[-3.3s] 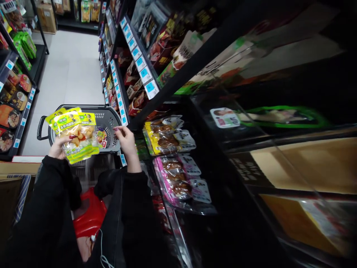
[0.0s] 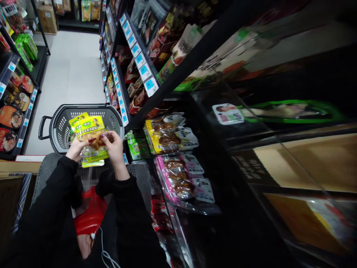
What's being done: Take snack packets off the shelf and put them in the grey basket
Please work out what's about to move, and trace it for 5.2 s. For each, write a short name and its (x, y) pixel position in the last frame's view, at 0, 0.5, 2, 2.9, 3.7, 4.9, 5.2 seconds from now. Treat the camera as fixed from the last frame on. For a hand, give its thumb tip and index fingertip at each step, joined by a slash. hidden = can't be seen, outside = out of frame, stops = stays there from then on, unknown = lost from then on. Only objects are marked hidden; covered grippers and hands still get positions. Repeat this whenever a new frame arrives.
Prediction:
yellow snack packet: (94, 139) (109, 131) (128, 141) hidden hidden hidden hidden
yellow snack packet: hidden hidden hidden (92, 138) (112, 127) (117, 135) (108, 130)
left hand: (94, 139)/(93, 133) (91, 140)/(90, 131) (87, 137)/(87, 130) (92, 137)/(91, 131) (90, 136)/(86, 128) (90, 136)/(86, 129) (93, 138)/(89, 130)
right hand: (100, 134)/(104, 136) (117, 130)/(120, 133) (123, 132)/(121, 135) (92, 143)/(100, 139) (117, 133)/(124, 136) (127, 138)/(126, 134) (118, 132)/(119, 129)

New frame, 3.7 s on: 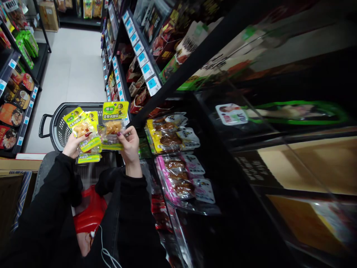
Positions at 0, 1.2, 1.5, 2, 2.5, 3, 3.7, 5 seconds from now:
stack of yellow snack packets: (85, 135) (86, 134) (88, 137) (91, 143) (92, 148) (93, 149) (88, 138) (85, 136)
yellow snack packet: (113, 126) (118, 134) (109, 129) hidden hidden hidden hidden hidden
yellow snack packet: hidden hidden hidden (90, 134) (94, 138) (95, 139) (125, 126) (118, 133)
left hand: (91, 134)/(86, 127) (91, 135)/(86, 127) (94, 137)/(89, 128) (99, 142)/(90, 132) (102, 146)/(95, 135) (98, 136)/(98, 133) (92, 135)/(85, 128) (90, 134)/(82, 127)
right hand: (118, 132)/(125, 135) (128, 137)/(126, 133) (119, 131)/(119, 128) (98, 135)/(101, 135) (101, 134)/(105, 135) (99, 135)/(104, 134) (130, 127)/(131, 129) (130, 131)/(127, 133)

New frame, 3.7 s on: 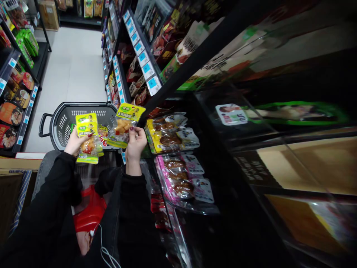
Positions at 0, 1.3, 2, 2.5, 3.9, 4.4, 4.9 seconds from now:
yellow snack packet: (125, 125) (119, 132) hidden hidden hidden hidden hidden
yellow snack packet: hidden hidden (91, 143) (96, 137) (140, 133) (139, 133) (106, 135)
left hand: (93, 134)/(85, 127) (90, 133)/(82, 126) (93, 133)/(84, 127) (86, 125)/(85, 121) (90, 128)/(85, 123) stops
right hand: (131, 127)/(131, 129) (130, 130)/(127, 133) (92, 142)/(97, 142) (102, 135)/(105, 138) (131, 133)/(132, 133) (130, 131)/(128, 132) (119, 127)/(122, 128)

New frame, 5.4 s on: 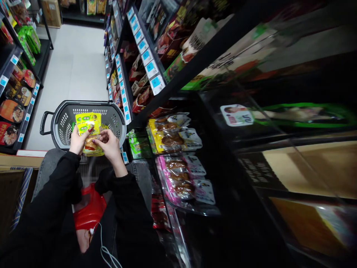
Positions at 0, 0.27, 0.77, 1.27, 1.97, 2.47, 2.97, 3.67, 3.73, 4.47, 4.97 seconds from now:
yellow snack packet: (94, 135) (94, 135) (112, 132) (140, 142) (141, 142) (114, 133) hidden hidden hidden hidden hidden
yellow snack packet: hidden hidden hidden hidden hidden hidden (98, 136) (124, 134) (127, 137) (135, 140) (120, 141)
right hand: (92, 139)/(100, 136) (97, 135)/(102, 138) (119, 128)/(123, 131) (132, 133)/(133, 129) (132, 133)/(134, 128) (131, 126)/(131, 126) (103, 131)/(105, 134) (129, 126)/(129, 131) (129, 126)/(128, 132) (127, 129)/(126, 135) (127, 131)/(126, 137)

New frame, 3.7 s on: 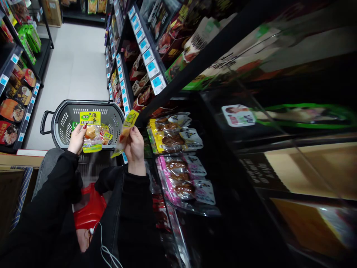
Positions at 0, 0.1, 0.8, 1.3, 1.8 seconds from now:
yellow snack packet: (125, 134) (127, 137) (136, 140) (120, 140) hidden
right hand: (130, 126)/(129, 130) (129, 126)/(128, 131) (128, 129)/(126, 135) (127, 131)/(126, 137) (117, 128)/(117, 129)

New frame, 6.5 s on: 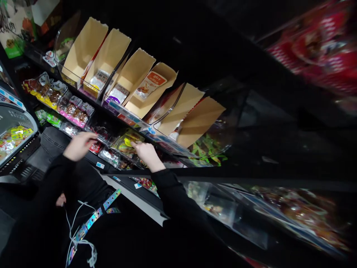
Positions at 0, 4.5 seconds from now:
bunch of yellow snack packets: (129, 142) (24, 148)
left hand: (92, 140)/(96, 137) (7, 148)/(12, 143)
right hand: (137, 148)/(133, 145) (7, 127)/(6, 123)

